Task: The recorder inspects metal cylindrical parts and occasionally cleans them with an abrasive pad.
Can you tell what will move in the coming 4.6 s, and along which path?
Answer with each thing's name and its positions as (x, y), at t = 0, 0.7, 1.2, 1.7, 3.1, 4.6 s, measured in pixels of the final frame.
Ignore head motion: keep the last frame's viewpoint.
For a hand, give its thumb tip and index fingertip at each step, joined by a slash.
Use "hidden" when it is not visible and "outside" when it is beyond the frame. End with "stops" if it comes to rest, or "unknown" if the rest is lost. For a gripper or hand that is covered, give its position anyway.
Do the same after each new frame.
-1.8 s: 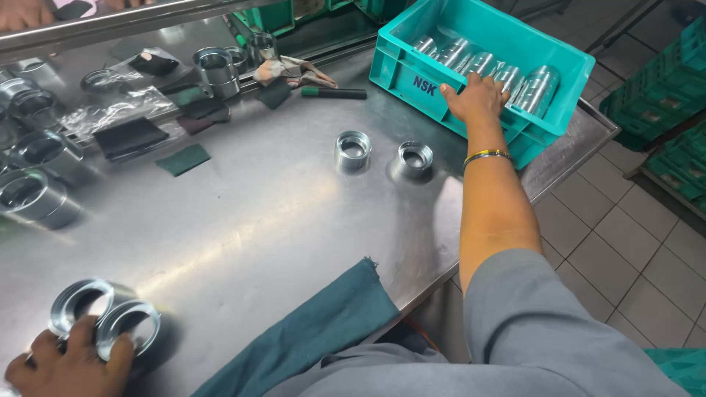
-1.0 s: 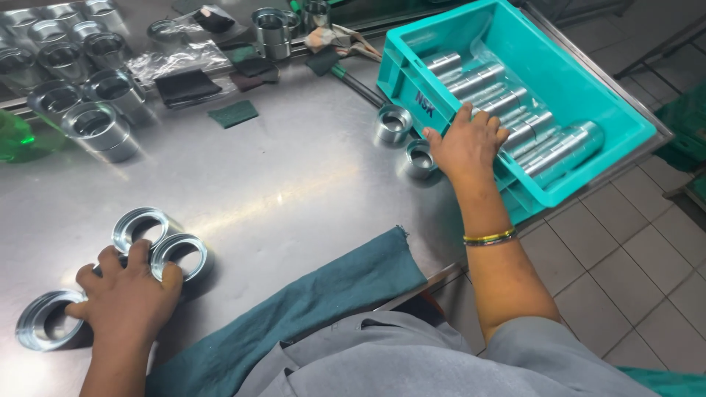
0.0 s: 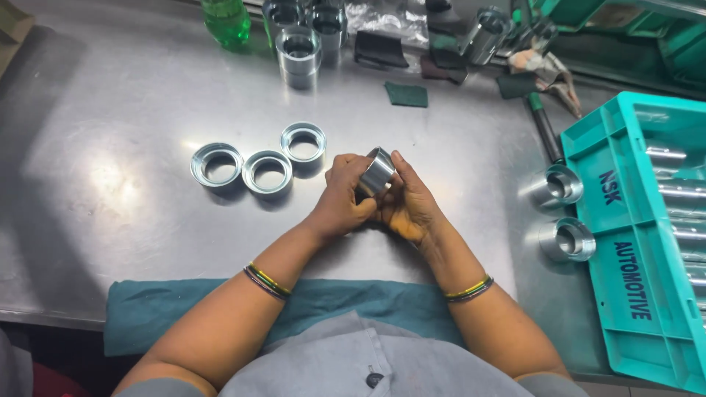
steel ring: (376, 173) (381, 174) (380, 178) (374, 177) (536, 152) (536, 152)
steel ring: (302, 144) (302, 144) (302, 144) (302, 144) (380, 179) (372, 190)
left hand: (372, 199)/(377, 160) (374, 209)/(380, 164) (373, 210)/(385, 167) (379, 204)/(384, 174) (373, 210)/(382, 175) (359, 157)/(359, 171)
right hand: (397, 153)/(370, 169) (372, 184)/(381, 150) (400, 157)/(372, 169) (401, 157)/(377, 162) (398, 160)/(371, 169) (378, 194)/(378, 199)

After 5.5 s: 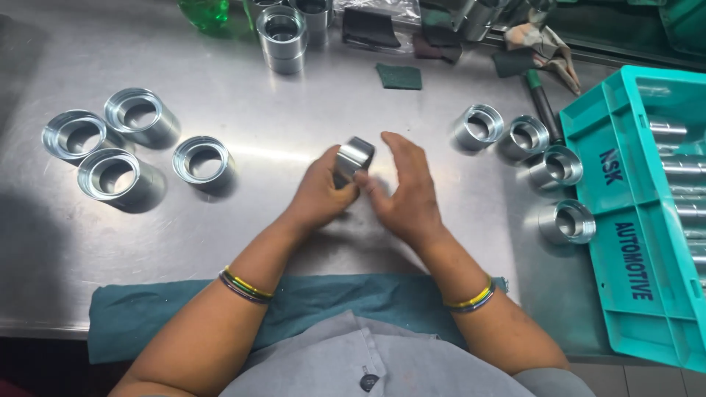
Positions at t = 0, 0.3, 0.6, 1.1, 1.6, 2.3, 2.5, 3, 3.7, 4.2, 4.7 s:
steel ring: (353, 159) (374, 174) (370, 172) (370, 172) (363, 196) (509, 171) stops
steel ring: (203, 163) (203, 163) (203, 163) (203, 163) (203, 163) (277, 153) (319, 141) (369, 158) (366, 169) (358, 166) (402, 150)
steel ring: (141, 117) (141, 117) (141, 117) (141, 117) (141, 117) (141, 117) (141, 117) (141, 117) (141, 117) (141, 117) (261, 125)
left hand: (359, 183)/(352, 159) (363, 204)/(373, 163) (364, 204)/(377, 161) (364, 206)/(374, 159) (352, 162)/(362, 165) (325, 158)/(294, 120) (337, 168)/(318, 144) (368, 182)/(368, 158) (362, 199)/(371, 154) (362, 180)/(367, 157) (302, 140)/(266, 126)
right hand: (367, 170)/(386, 136) (392, 146)/(360, 161) (391, 144)/(359, 155) (388, 150)/(362, 155) (384, 172)/(375, 189) (400, 176)/(407, 157) (378, 181)/(384, 167) (404, 147)/(354, 172) (390, 153)/(364, 151) (393, 150)/(369, 161) (389, 170)/(398, 157)

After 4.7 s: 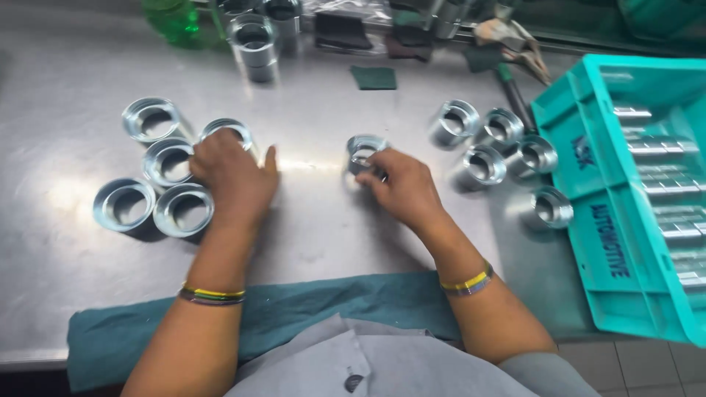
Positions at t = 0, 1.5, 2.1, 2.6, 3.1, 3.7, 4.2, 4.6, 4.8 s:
steel ring: (367, 157) (413, 124) stops
steel ring: (226, 139) (337, 172) (338, 189) (394, 178) (445, 168) stops
steel ring: (171, 163) (171, 163) (171, 161) (241, 139) (239, 137) (312, 136) (314, 142) stops
left hand: (271, 152)/(234, 140) (339, 202)/(345, 157) (250, 138)/(199, 124) (272, 155)/(257, 131) (274, 144)/(259, 137) (314, 166)/(310, 129) (316, 177)/(312, 129) (315, 176)/(310, 128) (312, 169)/(312, 125)
right hand: (359, 177)/(368, 164) (360, 143)/(341, 157) (352, 216)/(350, 201) (344, 86)/(346, 85) (336, 136)/(329, 138) (336, 112)/(295, 140) (326, 119)/(300, 134) (324, 128)/(303, 133) (323, 135)/(315, 121)

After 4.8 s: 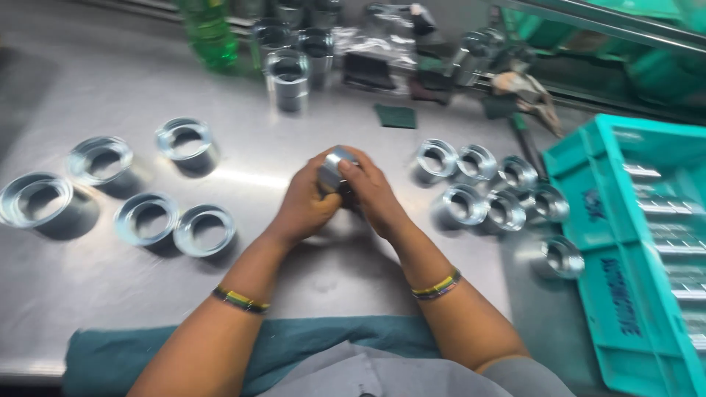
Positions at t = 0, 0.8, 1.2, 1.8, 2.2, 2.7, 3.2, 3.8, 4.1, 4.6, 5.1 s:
steel ring: (336, 169) (340, 162) (339, 163) (338, 168) (337, 171) (318, 150) (338, 161) (351, 174) (353, 171) (341, 173) (364, 180)
stained beige rag: (525, 95) (575, 68) (448, 89) (426, 81) (413, 77) (398, 72) (433, 97) stops
left hand: (335, 193)/(340, 152) (339, 190)/(335, 157) (341, 184)/(339, 159) (359, 176)/(351, 159) (355, 174)/(349, 148) (337, 166)/(331, 147) (360, 181)/(349, 158) (360, 194)/(356, 161) (354, 202)/(352, 160) (351, 196)/(348, 172) (335, 153)/(349, 170)
right hand: (351, 162)/(342, 148) (593, 63)/(597, 69) (451, 102)/(441, 96) (311, 143)/(323, 125) (328, 129)/(334, 108) (387, 73)/(391, 74) (373, 132)/(332, 170) (358, 161)/(346, 151) (369, 148)/(339, 158) (357, 162)/(347, 145) (352, 171)/(357, 161)

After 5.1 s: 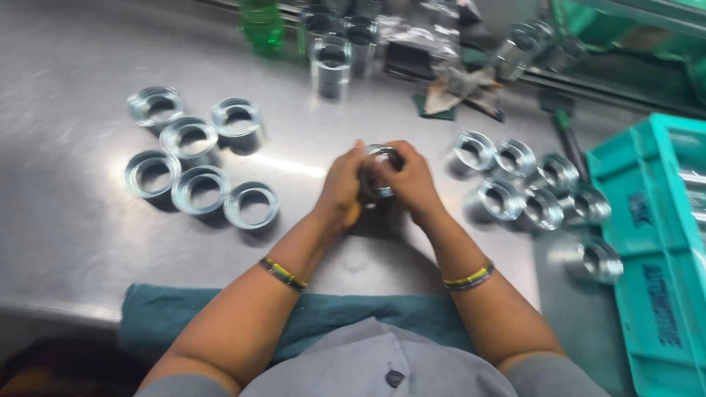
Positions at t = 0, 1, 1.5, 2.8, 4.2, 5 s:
steel ring: (381, 171) (519, 154) stops
steel ring: (237, 121) (355, 148) (365, 165) (374, 165) hidden (453, 187)
steel ring: (189, 139) (189, 139) (189, 139) (189, 139) (250, 150) (366, 152)
left hand: (353, 144)/(366, 162) (358, 168)/(352, 152) (360, 198)/(363, 156) (365, 197)/(376, 154) (299, 160)/(264, 129) (361, 183)/(365, 141)
right hand: (369, 163)/(374, 153) (377, 161)/(387, 135) (358, 163)/(372, 132) (392, 141)/(367, 150) (384, 167)/(390, 158) (366, 154)/(362, 131)

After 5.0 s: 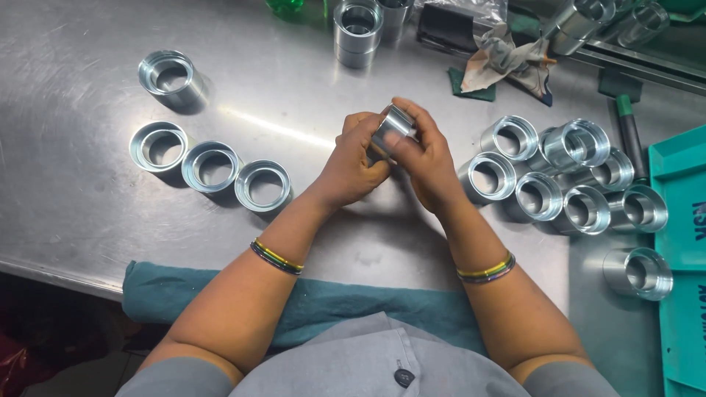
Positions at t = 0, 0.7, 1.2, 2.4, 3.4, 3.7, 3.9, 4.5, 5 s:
steel ring: (394, 130) (397, 138) (390, 130) (519, 136) stops
steel ring: (263, 186) (263, 186) (263, 186) (345, 147) (387, 136) (388, 134) (387, 136) (359, 157) (459, 125)
steel ring: (171, 78) (171, 78) (171, 78) (171, 78) (171, 78) (171, 78) (171, 78) (171, 78) (292, 114)
left hand: (386, 163)/(394, 118) (386, 170)/(398, 123) (389, 153)/(396, 131) (363, 173)/(350, 158) (379, 167)/(388, 121) (380, 169)/(388, 123) (385, 166)/(394, 122) (340, 108)/(332, 112) (319, 123)/(298, 109)
right hand: (394, 132)/(392, 106) (418, 114)/(389, 121) (409, 124)/(394, 119) (390, 136)/(396, 118) (411, 118)/(378, 129) (409, 119)/(385, 122) (408, 121)/(384, 124) (377, 155)/(369, 159) (395, 146)/(403, 129)

